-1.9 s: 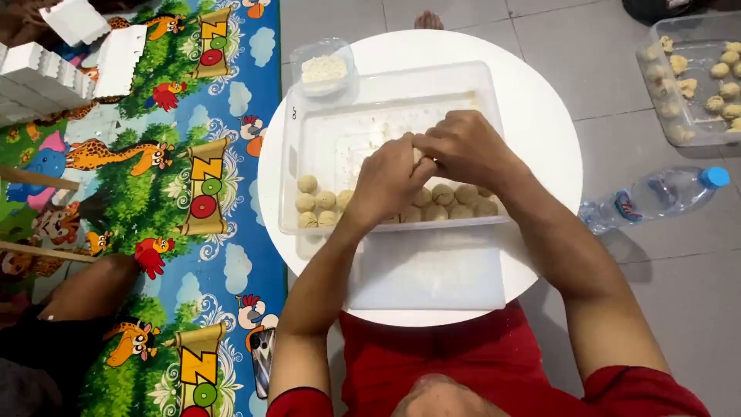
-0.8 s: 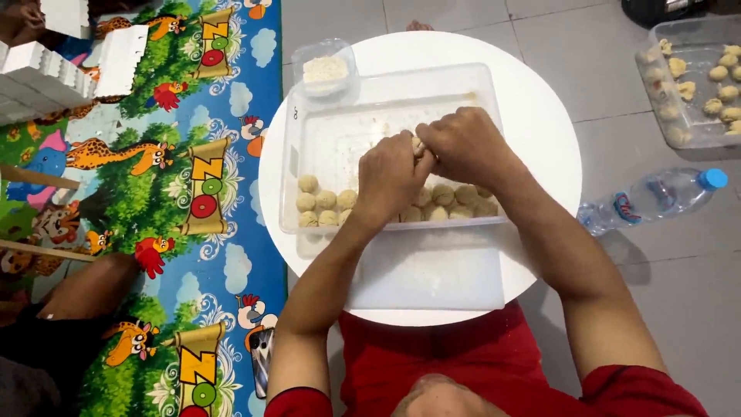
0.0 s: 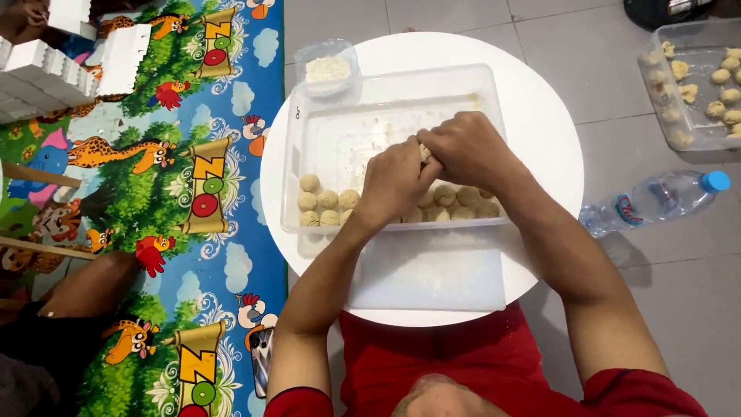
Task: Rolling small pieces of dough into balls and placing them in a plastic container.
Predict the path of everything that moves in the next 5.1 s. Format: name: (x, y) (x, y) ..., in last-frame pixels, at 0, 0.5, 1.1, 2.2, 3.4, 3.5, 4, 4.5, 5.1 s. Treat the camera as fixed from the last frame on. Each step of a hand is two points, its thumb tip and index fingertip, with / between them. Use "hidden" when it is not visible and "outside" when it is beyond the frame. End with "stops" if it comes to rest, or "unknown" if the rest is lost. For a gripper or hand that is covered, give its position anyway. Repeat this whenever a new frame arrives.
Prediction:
pale yellow dough ball: (424, 152) (419, 157) (422, 159) (424, 145) hidden hidden hidden hidden (452, 128)
left hand: (434, 162)/(421, 166) (431, 166)/(414, 172) (433, 164)/(420, 181) (431, 155)/(416, 164) (411, 121)/(410, 125) (415, 122)/(411, 128) (408, 123)/(413, 132) (409, 125)/(417, 138) (403, 123)/(419, 134)
right hand: (425, 152)/(445, 153) (425, 159)/(425, 146) (424, 156)/(435, 154) (431, 152)/(434, 142) (417, 135)/(445, 157) (423, 127)/(438, 147) (420, 124)/(442, 146) (417, 143)/(432, 146) (418, 131)/(435, 141)

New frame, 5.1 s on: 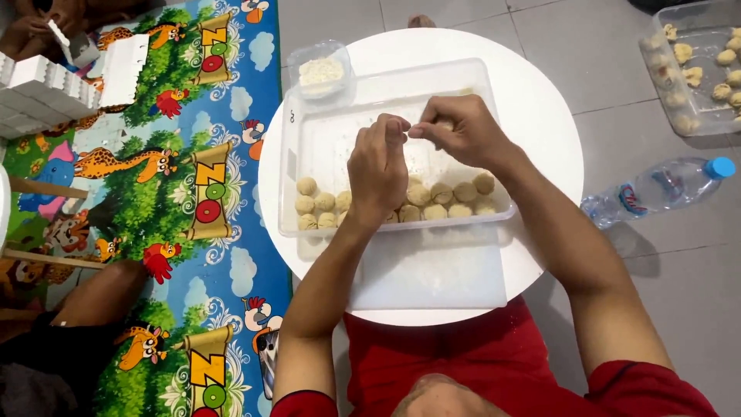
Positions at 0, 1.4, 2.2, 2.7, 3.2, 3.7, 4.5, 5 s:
pale yellow dough ball: (443, 125) (420, 113) (417, 137) (413, 143) (416, 148) (415, 144) stops
left hand: (391, 123)/(410, 133) (399, 117)/(408, 129) (436, 137)/(422, 150) (428, 149)/(419, 149) (424, 151)/(420, 160) (424, 143)/(423, 159) (421, 138)/(422, 135) (425, 139)/(424, 143)
right hand: (409, 129)/(427, 138) (408, 124)/(407, 88) (404, 149)/(396, 116) (408, 149)/(390, 119) (408, 157)/(388, 127) (404, 168)/(390, 118) (408, 165)/(396, 119) (409, 156)/(396, 124)

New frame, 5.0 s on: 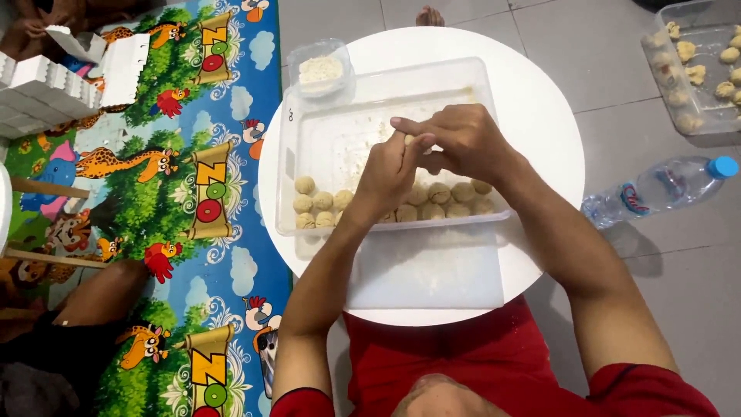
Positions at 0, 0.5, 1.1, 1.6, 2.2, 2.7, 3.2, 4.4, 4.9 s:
pale yellow dough ball: (411, 140) (421, 137) (430, 120) (437, 106) (417, 109) hidden hidden (390, 125) (380, 126)
left hand: (425, 138)/(424, 142) (424, 139)/(432, 138) (404, 126)/(420, 146) (389, 120)/(406, 128) (367, 121)/(394, 114) (371, 121)/(397, 114) (378, 117)/(402, 116) (404, 122)/(378, 89) (390, 116)/(397, 130)
right hand: (408, 155)/(395, 123) (403, 144)/(395, 109) (484, 82)/(484, 129) (434, 87)/(425, 90) (387, 107)/(391, 116) (418, 87)/(427, 140) (417, 87)/(452, 125) (392, 132)/(375, 101) (384, 138)/(381, 107)

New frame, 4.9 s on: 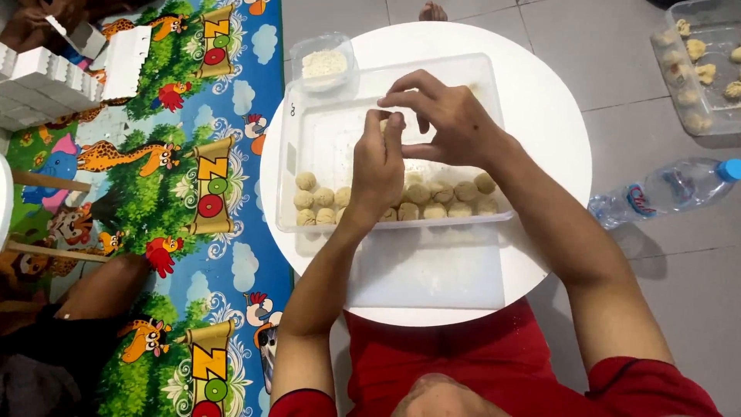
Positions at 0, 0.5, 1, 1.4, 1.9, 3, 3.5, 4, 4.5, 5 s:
pale yellow dough ball: (384, 126) (384, 136) (383, 146) (374, 136) hidden hidden hidden hidden hidden hidden
left hand: (395, 116)/(401, 130) (382, 126)/(396, 142) (367, 113)/(395, 154) (387, 113)/(388, 108) (363, 107)/(382, 147) (377, 114)/(386, 117) (369, 150)/(401, 75) (322, 177)/(334, 81) (293, 138)/(325, 65) (275, 137)/(307, 62)
right hand: (389, 139)/(386, 107) (389, 155)/(387, 112) (407, 151)/(399, 88) (406, 111)/(401, 103) (405, 169)/(404, 155) (366, 125)/(361, 62) (460, 66)/(453, 7) (373, 70)/(359, 36) (368, 125)/(345, 45) (339, 166)/(312, 92)

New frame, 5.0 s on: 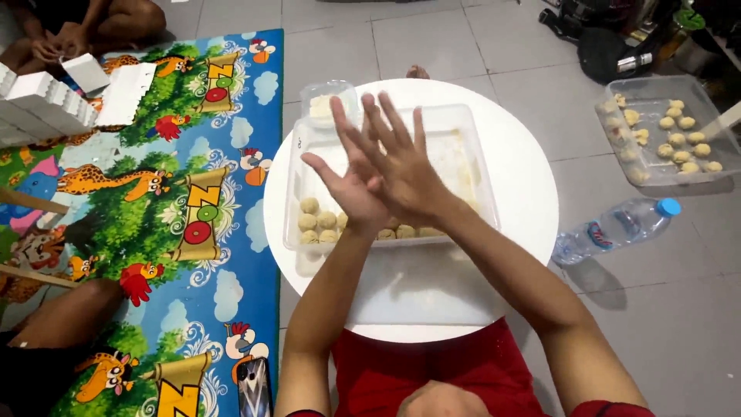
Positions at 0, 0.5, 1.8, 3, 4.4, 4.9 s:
pale yellow dough ball: hidden hidden hidden hidden (381, 152) (399, 143)
left hand: (303, 158)/(335, 100) (330, 161)/(372, 111) (318, 167)/(354, 110) (340, 157)/(392, 111) (359, 129)/(389, 146) (377, 136)/(389, 108)
right hand: (367, 181)/(347, 122) (383, 159)/(353, 90) (387, 159)/(346, 88) (385, 161)/(337, 98) (387, 162)/(391, 128) (392, 153)/(395, 128)

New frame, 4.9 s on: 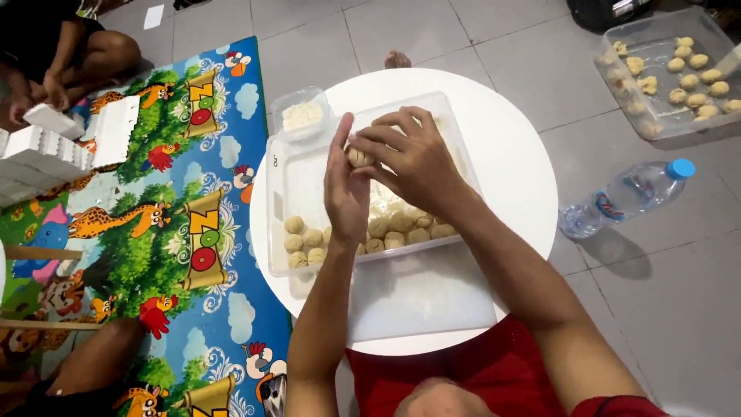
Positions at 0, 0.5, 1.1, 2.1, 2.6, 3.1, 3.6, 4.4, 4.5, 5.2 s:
pale yellow dough ball: (359, 156) (354, 148) (353, 158) (347, 171) (355, 166) (424, 139) (409, 148) (390, 159) (389, 161) (377, 177)
left hand: (333, 154)/(345, 119) (343, 153)/(344, 124) (352, 160)/(354, 127) (330, 175)/(338, 131) (337, 166)/(343, 124) (319, 171)/(350, 123) (298, 167)/(349, 138) (371, 179)/(365, 140) (401, 193)/(383, 134) (390, 183)/(367, 146)
right hand: (352, 169)/(350, 143) (353, 158)/(352, 133) (358, 165)/(352, 148) (356, 177)/(352, 159) (357, 174)/(354, 158) (438, 110)/(398, 137) (389, 123)/(407, 175) (373, 171)/(372, 166) (374, 168)/(368, 171) (379, 177)/(366, 170)

